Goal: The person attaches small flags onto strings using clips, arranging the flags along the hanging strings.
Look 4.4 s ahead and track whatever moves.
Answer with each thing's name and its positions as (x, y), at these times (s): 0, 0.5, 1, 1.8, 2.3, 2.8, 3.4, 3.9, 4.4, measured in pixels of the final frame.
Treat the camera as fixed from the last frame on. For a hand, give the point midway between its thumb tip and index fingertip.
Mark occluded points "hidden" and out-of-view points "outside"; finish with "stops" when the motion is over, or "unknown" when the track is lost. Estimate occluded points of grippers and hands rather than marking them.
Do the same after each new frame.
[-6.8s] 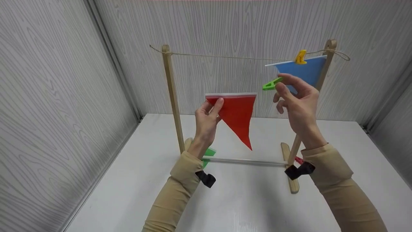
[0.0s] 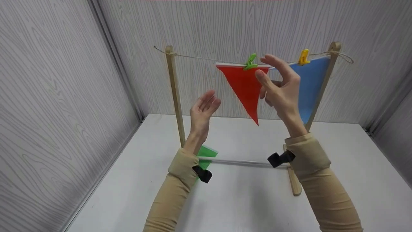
green triangular flag: (205, 155) (205, 155) (205, 155) (205, 155) (202, 155) (205, 155) (213, 160) (216, 169) (218, 170)
left hand: (213, 94) (209, 117) (205, 142) (212, 160) (212, 163) (214, 166) (215, 166) stops
right hand: (258, 62) (259, 103) (250, 142) (246, 158) (248, 160) (247, 162) (246, 165) stops

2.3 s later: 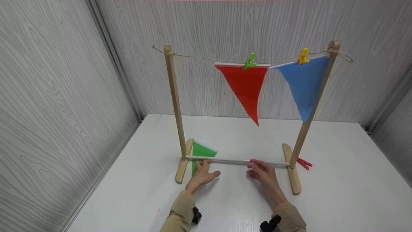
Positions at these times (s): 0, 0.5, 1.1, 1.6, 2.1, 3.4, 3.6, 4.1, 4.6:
green triangular flag: (202, 155) (205, 156) (212, 160) (216, 169) (217, 170) (231, 188) (231, 188) (232, 187) (233, 182)
left hand: (212, 163) (213, 166) (215, 166) (217, 167) (216, 167) (226, 173) (226, 172) (226, 172) (220, 162)
right hand: (247, 159) (246, 162) (246, 164) (246, 165) (245, 165) (238, 166) (237, 166) (239, 167) (241, 164)

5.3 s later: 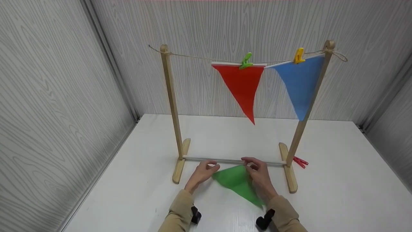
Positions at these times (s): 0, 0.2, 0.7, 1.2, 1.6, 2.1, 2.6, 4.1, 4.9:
green triangular flag: (238, 181) (238, 181) (238, 180) (237, 178) (237, 173) (237, 171) (234, 168) stops
right hand: (241, 160) (242, 159) (242, 157) (243, 155) (241, 154) (243, 153) (279, 151) (301, 161) (302, 157)

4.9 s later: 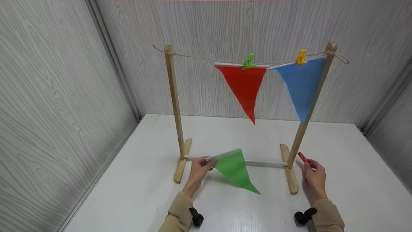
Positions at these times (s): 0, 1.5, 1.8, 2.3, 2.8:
green triangular flag: (235, 169) (224, 155) (221, 150) (210, 135) (200, 116)
red clip: (304, 159) (312, 145) (313, 145) (309, 139) (291, 129)
left hand: (214, 157) (204, 144) (199, 139) (187, 124) (175, 106)
right hand: (303, 159) (316, 147) (317, 145) (311, 139) (296, 127)

